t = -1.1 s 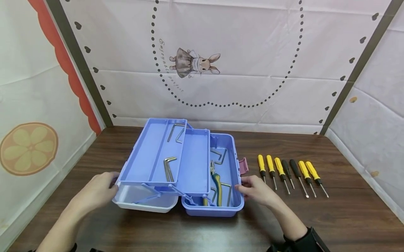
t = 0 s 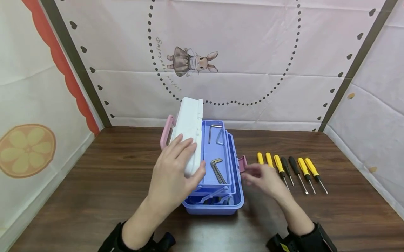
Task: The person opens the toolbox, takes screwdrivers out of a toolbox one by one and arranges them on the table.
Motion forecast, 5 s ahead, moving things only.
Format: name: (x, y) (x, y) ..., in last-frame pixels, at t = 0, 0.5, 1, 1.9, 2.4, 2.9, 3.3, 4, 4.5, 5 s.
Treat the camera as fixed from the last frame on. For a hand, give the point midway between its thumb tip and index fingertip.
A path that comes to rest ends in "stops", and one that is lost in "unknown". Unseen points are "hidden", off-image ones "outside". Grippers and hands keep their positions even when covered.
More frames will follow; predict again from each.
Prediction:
blue toolbox with white lid and pink handle: (203, 162) (202, 159) (206, 159) (209, 162) (212, 165) stops
left hand: (192, 154) (213, 164) (227, 174) (184, 152) (187, 156) stops
right hand: (233, 172) (222, 155) (224, 159) (223, 172) (226, 178) (231, 175) (244, 152) (231, 156) stops

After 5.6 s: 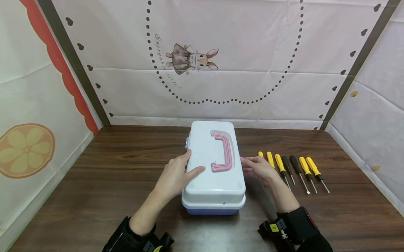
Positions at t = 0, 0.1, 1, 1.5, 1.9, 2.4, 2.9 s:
left hand: (189, 158) (188, 158) (229, 190) (227, 191) (210, 190) (178, 171) unknown
right hand: (231, 158) (231, 159) (217, 128) (218, 130) (233, 140) (240, 161) unknown

